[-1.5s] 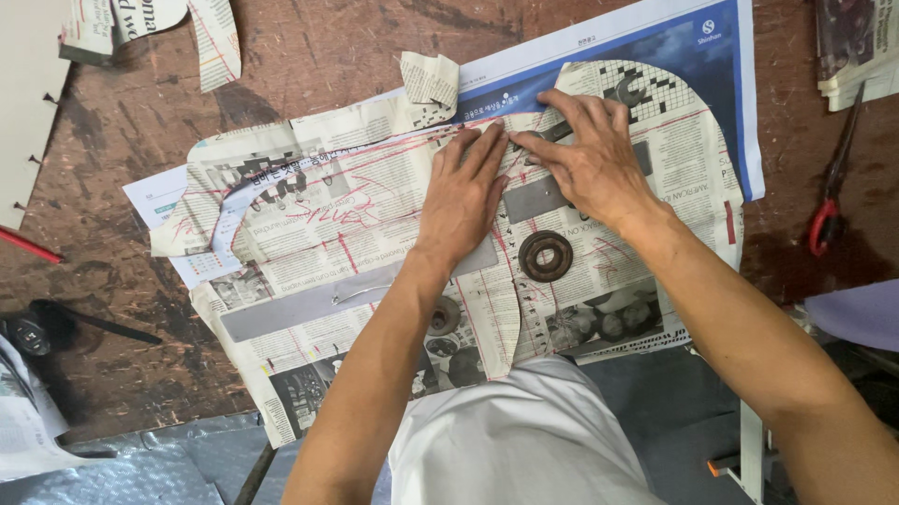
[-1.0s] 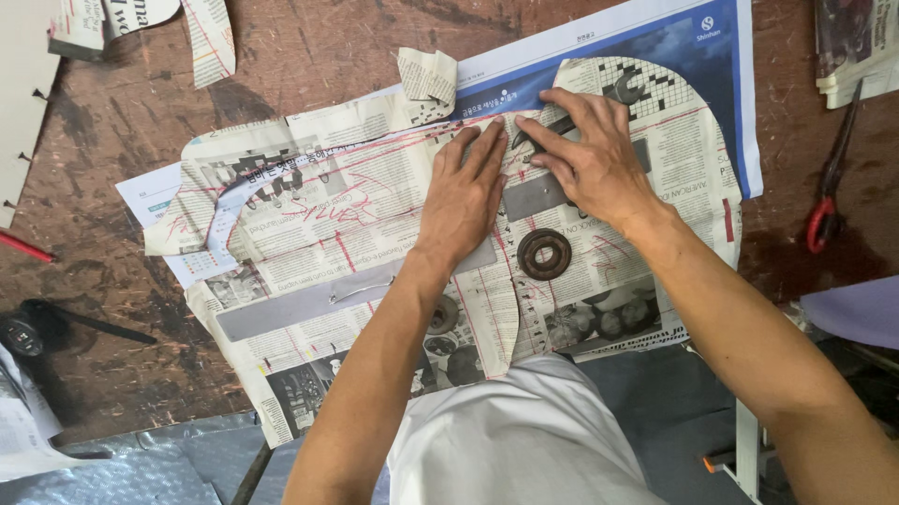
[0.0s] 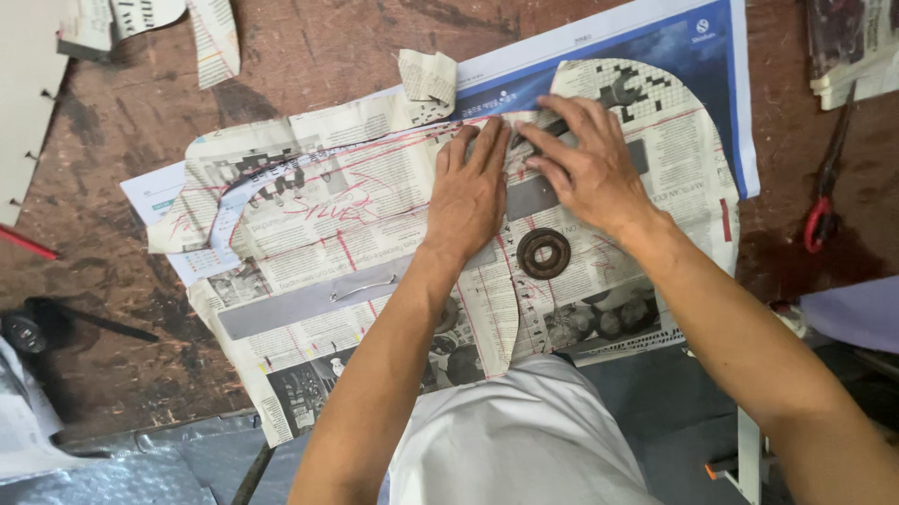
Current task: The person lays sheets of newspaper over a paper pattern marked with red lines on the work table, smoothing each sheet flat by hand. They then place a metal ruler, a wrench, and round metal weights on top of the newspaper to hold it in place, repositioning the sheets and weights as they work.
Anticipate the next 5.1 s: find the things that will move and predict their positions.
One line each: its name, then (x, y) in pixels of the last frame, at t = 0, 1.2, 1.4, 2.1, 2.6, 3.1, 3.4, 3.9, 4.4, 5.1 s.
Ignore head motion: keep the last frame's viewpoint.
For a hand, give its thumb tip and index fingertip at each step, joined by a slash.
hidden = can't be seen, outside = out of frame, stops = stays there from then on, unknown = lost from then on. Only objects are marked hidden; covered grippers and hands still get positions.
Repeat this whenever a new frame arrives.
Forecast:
long metal ruler with handle: (360, 290) (360, 290) (360, 290) (360, 290) (360, 290) (360, 290) (360, 290) (365, 284) (370, 250) (372, 250)
left hand: (500, 178)/(504, 126) (425, 187)/(438, 160) (357, 234)/(359, 204) (297, 265)/(274, 235) (262, 275)/(236, 248) stops
right hand: (532, 170)/(518, 130) (459, 205)/(451, 179) (460, 206)/(453, 180) (462, 200)/(455, 176) (465, 196)/(455, 174) (450, 206)/(444, 169) (385, 310)/(370, 281) (389, 284)/(380, 277) (394, 242)/(381, 240) (578, 133)/(576, 123)

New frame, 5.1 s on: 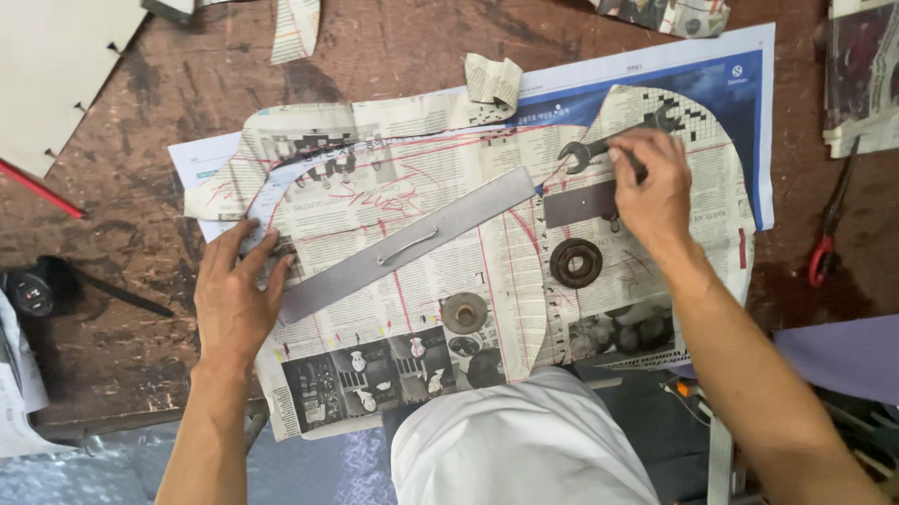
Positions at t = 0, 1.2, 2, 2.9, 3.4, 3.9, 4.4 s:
right hand: (616, 154)/(615, 145) (572, 137)/(606, 125) (589, 117)/(580, 109) (576, 132)/(581, 125) (575, 133)/(582, 125) (579, 130)/(590, 113) (583, 126)/(599, 113)

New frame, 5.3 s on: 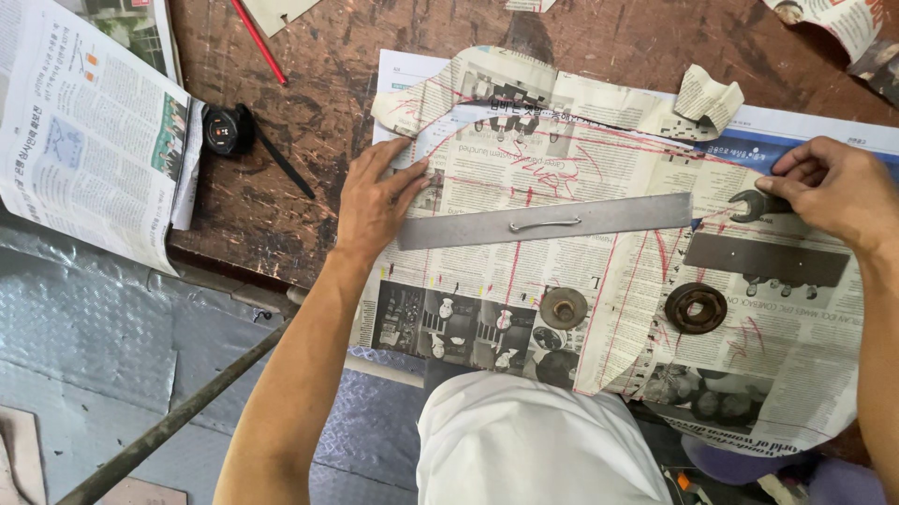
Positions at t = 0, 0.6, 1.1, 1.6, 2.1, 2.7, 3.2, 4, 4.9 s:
rounded newspaper pattern piece with crossword: (767, 297) (778, 298) (778, 307) (780, 308) (782, 309) (782, 308) (781, 306) (772, 303) (761, 297)

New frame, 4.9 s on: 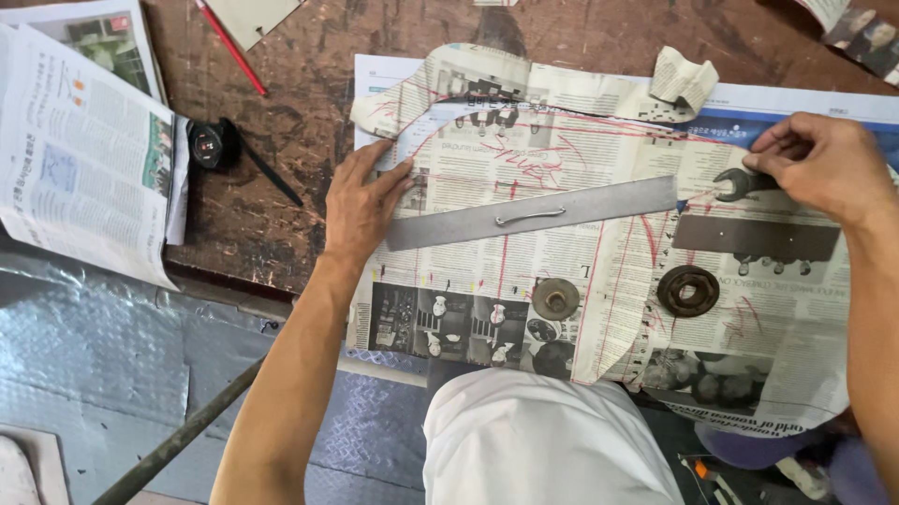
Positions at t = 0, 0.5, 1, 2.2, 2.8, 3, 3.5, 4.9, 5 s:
right hand: (751, 165)/(762, 159) (751, 159)/(762, 155) (754, 161)/(766, 158) (719, 147)/(724, 144) (472, 164)/(462, 113) (469, 150)/(468, 116) (463, 133)/(466, 117) (532, 253)/(530, 228) (545, 268)/(544, 242)

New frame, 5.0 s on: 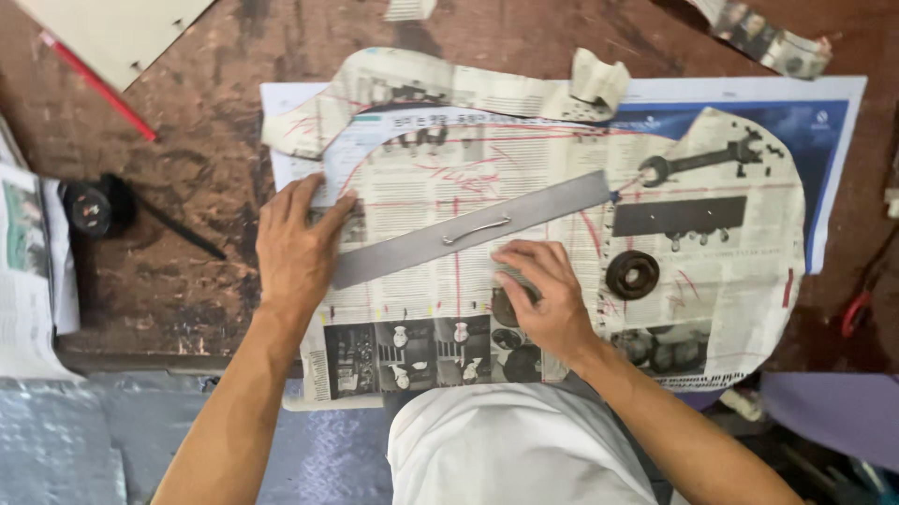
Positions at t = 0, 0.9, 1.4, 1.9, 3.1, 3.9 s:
long metal ruler with handle: (473, 229) (473, 225) (477, 203) (479, 196) (487, 205) (487, 205)
left hand: (337, 223)/(350, 199) (343, 214)/(345, 196) (341, 216)/(346, 198) (348, 221)/(347, 196) (555, 227)/(552, 186) (599, 206)/(599, 166)
right hand: (499, 277)/(495, 253) (470, 229)/(472, 223) (474, 207)/(475, 202) (474, 200)/(475, 195) (676, 148)/(680, 140) (658, 157)/(668, 151)

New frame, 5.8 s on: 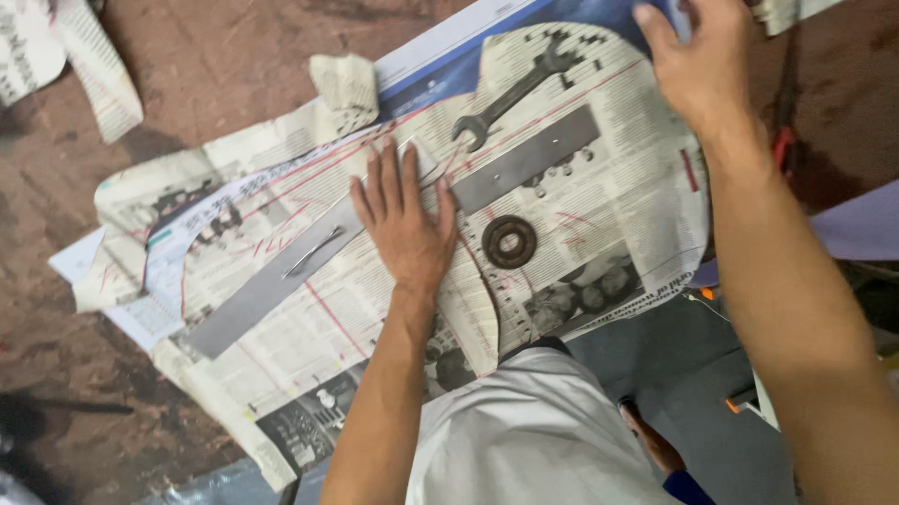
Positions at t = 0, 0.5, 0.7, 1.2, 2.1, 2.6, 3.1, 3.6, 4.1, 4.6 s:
left hand: (442, 181)/(409, 147) (434, 186)/(401, 149) (430, 189)/(398, 149) (453, 109)/(445, 65) (492, 71)/(478, 44) (500, 65)/(480, 37) (502, 58)/(483, 36) (516, 134)/(513, 104) (496, 270)/(505, 208) (482, 263)/(495, 205)
right hand: (652, 21)/outside (587, 220)/(614, 175) (591, 220)/(631, 175) (600, 212)/(645, 172) (519, 289)/(541, 238) (515, 290)/(531, 241) stops

